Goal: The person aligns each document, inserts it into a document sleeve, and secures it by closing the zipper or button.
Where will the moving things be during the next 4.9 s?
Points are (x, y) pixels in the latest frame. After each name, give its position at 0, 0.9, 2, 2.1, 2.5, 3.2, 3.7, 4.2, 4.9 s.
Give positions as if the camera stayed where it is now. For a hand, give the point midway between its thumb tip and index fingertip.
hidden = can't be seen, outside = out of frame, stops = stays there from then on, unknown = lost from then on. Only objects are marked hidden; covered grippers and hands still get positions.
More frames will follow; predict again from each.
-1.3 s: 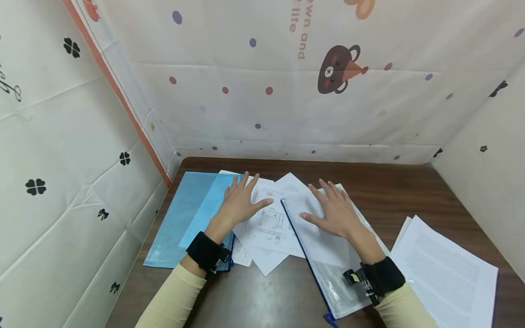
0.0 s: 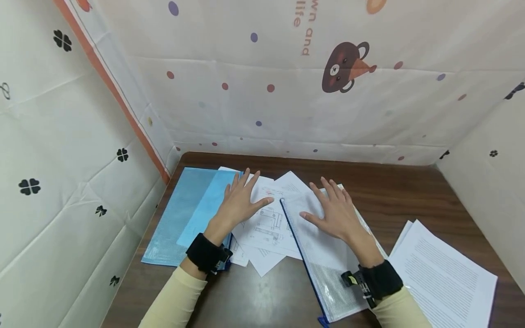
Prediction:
clear document sleeve with blue zipper: (335, 250) (335, 250) (335, 250) (335, 250) (335, 250) (340, 245) (334, 233) (289, 185) (286, 199)

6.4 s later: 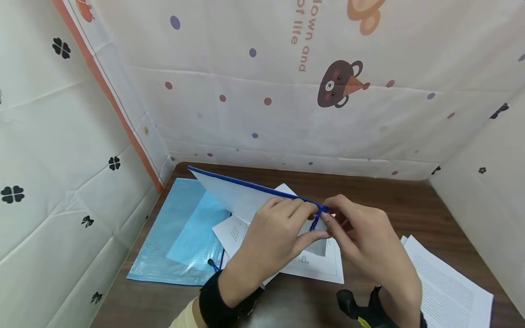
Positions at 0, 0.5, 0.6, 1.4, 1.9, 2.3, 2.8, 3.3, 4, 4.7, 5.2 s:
clear document sleeve with blue zipper: (261, 208) (255, 204) (255, 204) (261, 209) (263, 208) (263, 207) (266, 206) (268, 207) (273, 204) stops
left hand: (325, 225) (313, 213) (311, 211) (302, 206) (299, 206) (298, 206) (294, 205) (289, 201) (286, 199) (282, 197) (276, 192)
right hand: (326, 216) (321, 213) (321, 212) (323, 215) (323, 218) (324, 216) (330, 215) (334, 216) (341, 212) (344, 210) (347, 208)

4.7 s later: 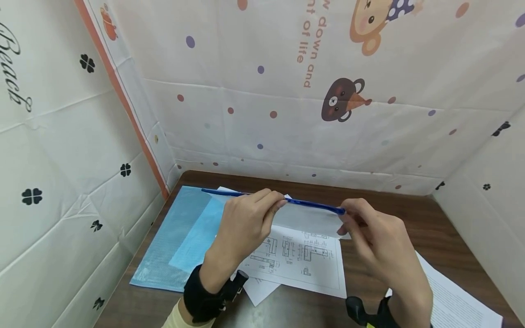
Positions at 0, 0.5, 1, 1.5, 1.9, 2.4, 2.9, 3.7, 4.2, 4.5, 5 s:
clear document sleeve with blue zipper: (279, 210) (280, 210) (283, 211) (286, 212) (291, 212) (286, 209) (285, 206) (287, 203) (297, 204) (309, 203) (322, 204)
left hand: (286, 204) (280, 200) (279, 201) (278, 199) (275, 196) (269, 192) (264, 187) (258, 184) (254, 184) stops
right hand: (346, 218) (349, 217) (355, 215) (360, 214) (368, 213) (367, 215) (367, 216) (370, 210) (384, 206) (400, 199) (421, 193)

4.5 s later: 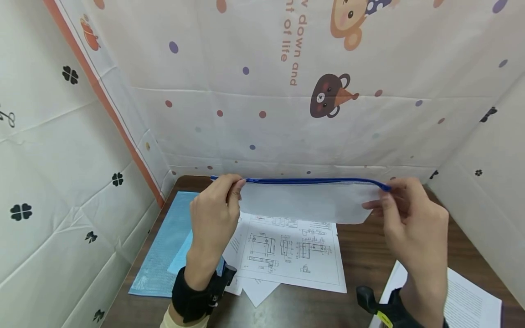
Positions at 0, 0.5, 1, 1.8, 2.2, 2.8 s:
clear document sleeve with blue zipper: (299, 199) (312, 199) (330, 198) (344, 205) (331, 212) (329, 205)
left hand: (243, 184) (241, 182) (232, 179) (279, 204) (305, 228) (304, 220)
right hand: (388, 189) (409, 181) (441, 181) (418, 178) (395, 182) (379, 189)

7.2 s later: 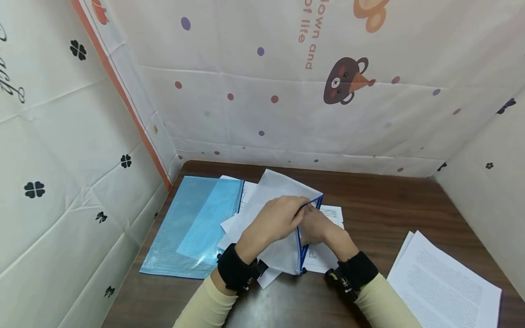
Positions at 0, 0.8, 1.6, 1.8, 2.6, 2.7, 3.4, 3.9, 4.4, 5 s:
stack of printed text pages: (441, 287) (441, 287) (441, 287) (441, 287) (441, 287) (441, 287) (441, 287) (441, 287) (436, 295) (430, 290)
right hand: (298, 228) (296, 234) (299, 237) (306, 232) (350, 231) (359, 231) (419, 245) (435, 252) (453, 279) (452, 291)

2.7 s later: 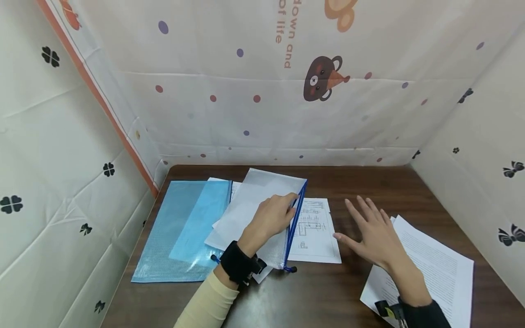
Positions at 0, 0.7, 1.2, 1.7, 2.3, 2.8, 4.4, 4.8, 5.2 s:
stack of printed text pages: (420, 273) (420, 273) (420, 273) (416, 272) (411, 268) (403, 268) hidden hidden (393, 241)
right hand: (344, 220) (399, 228) (414, 234) (432, 257) (431, 268) (434, 273) unknown

